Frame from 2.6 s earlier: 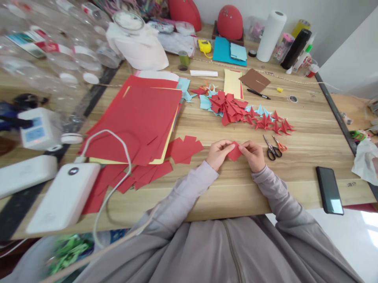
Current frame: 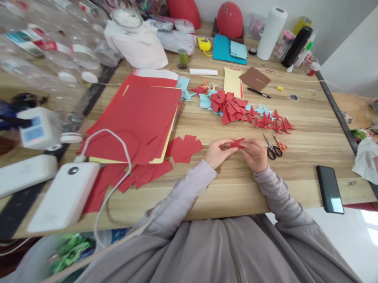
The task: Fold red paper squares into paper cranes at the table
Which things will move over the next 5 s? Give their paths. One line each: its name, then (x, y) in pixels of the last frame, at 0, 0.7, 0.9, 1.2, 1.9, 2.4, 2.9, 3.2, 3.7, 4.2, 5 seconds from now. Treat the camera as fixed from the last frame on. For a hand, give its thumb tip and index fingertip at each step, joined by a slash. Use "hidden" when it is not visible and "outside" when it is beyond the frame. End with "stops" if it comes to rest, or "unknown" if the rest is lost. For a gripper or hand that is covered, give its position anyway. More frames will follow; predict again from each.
left hand: (239, 150)/(236, 143) (238, 148)/(233, 142) (233, 141)/(231, 139) (229, 138)/(230, 137) (230, 140)/(218, 125) (233, 145)/(235, 139) (238, 151)/(238, 143) (238, 148)/(236, 147) (238, 146)/(236, 145) (236, 143)/(227, 141) (236, 146)/(233, 142)
right hand: (240, 149)/(238, 146) (242, 147)/(242, 138) (241, 148)/(240, 141) (238, 150)/(235, 143) (240, 151)/(238, 149) (233, 154)/(238, 150) (240, 146)/(242, 151) (235, 151)/(238, 145) (240, 146)/(242, 146) (240, 145)/(246, 146) (243, 143)/(247, 145)

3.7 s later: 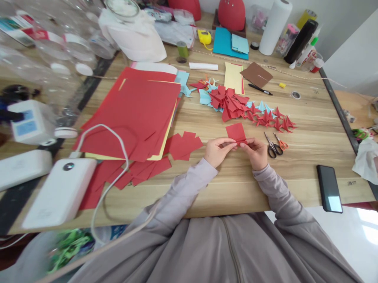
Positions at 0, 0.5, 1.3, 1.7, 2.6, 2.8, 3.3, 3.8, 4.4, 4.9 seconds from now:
left hand: (239, 144)/(236, 143) (237, 140)/(228, 139) (236, 144)/(234, 140) (237, 142)/(236, 141) (238, 142)/(236, 141) (237, 141)/(232, 141) (238, 141)/(236, 146) (237, 141)/(236, 146) (241, 144)/(236, 150) (239, 142)/(236, 149)

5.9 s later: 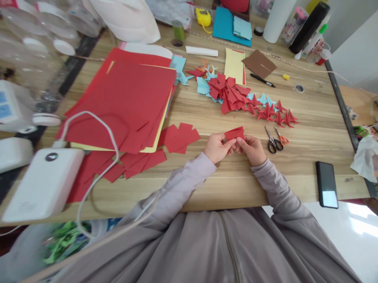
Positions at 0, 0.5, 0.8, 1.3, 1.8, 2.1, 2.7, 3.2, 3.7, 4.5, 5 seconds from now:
small red paper square: (234, 134) (233, 132) (232, 130) (233, 129) (233, 130) (234, 129) (237, 123) (234, 132) (232, 136) (235, 137) (234, 133)
left hand: (238, 140)/(236, 143) (239, 138)/(235, 142) (238, 136)/(233, 141) (239, 138)/(234, 143) (240, 140)/(234, 143) (238, 138)/(229, 141) (230, 131)/(226, 136) (233, 140)/(237, 141) (235, 141)/(236, 144) (234, 141)/(237, 143) (232, 139)/(235, 139)
right hand: (237, 138)/(238, 146) (236, 139)/(239, 145) (238, 138)/(244, 144) (237, 140)/(237, 144) (236, 141)/(240, 145) (236, 140)/(246, 146) (247, 132)/(250, 141) (241, 139)/(241, 135) (239, 142)/(237, 145) (240, 142)/(235, 141) (246, 140)/(240, 139)

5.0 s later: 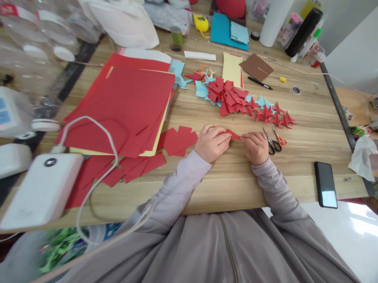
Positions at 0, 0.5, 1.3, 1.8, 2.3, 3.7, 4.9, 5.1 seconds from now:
small red paper square: (233, 135) (232, 134) (229, 136) (236, 147) (237, 144) (239, 133) stops
left hand: (231, 141)/(233, 142) (227, 139)/(230, 139) (223, 134)/(220, 141) (233, 143)/(233, 147) (234, 141)/(234, 141) (238, 141)/(237, 138) (236, 142)/(234, 142) (239, 144)/(235, 143)
right hand: (244, 141)/(239, 141) (245, 140)/(242, 141) (240, 144)/(241, 143) (237, 143)/(240, 139) (237, 143)/(241, 135) (238, 140)/(246, 134) (241, 138)/(243, 136) (241, 138)/(242, 137)

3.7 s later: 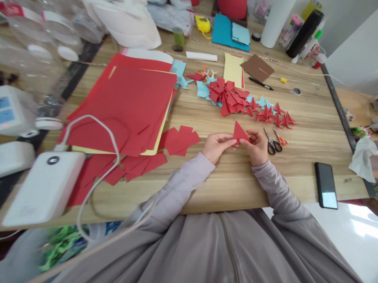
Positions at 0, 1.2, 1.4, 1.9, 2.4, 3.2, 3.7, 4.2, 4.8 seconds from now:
small red paper square: (239, 133) (242, 133) (241, 133) (242, 134) (238, 135) (238, 136) (237, 133) (230, 130) (235, 134)
left hand: (238, 141)/(237, 138) (237, 142)/(235, 142) (239, 144)/(236, 143) (236, 142)/(235, 143) (240, 144)/(237, 150) (236, 143)/(233, 150) (236, 140)/(234, 147) (231, 136)/(229, 144) (240, 144)/(234, 148)
right hand: (239, 140)/(246, 134) (242, 138)/(244, 136) (241, 138)/(243, 137) (242, 138)/(243, 136) (239, 141)/(240, 140) (236, 142)/(237, 145) (238, 140)/(243, 144) (244, 137)/(243, 139) (236, 145)/(239, 146)

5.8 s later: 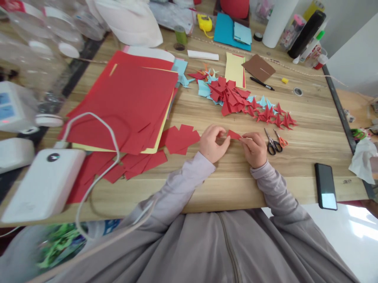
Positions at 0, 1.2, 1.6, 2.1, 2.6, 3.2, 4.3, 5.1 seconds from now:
left hand: (231, 137)/(229, 136) (229, 140)/(232, 141) (235, 144)/(237, 145) (232, 139)/(232, 141) (228, 141)/(233, 140) (235, 144)/(234, 146) (232, 145)/(235, 145) (235, 145)/(235, 145)

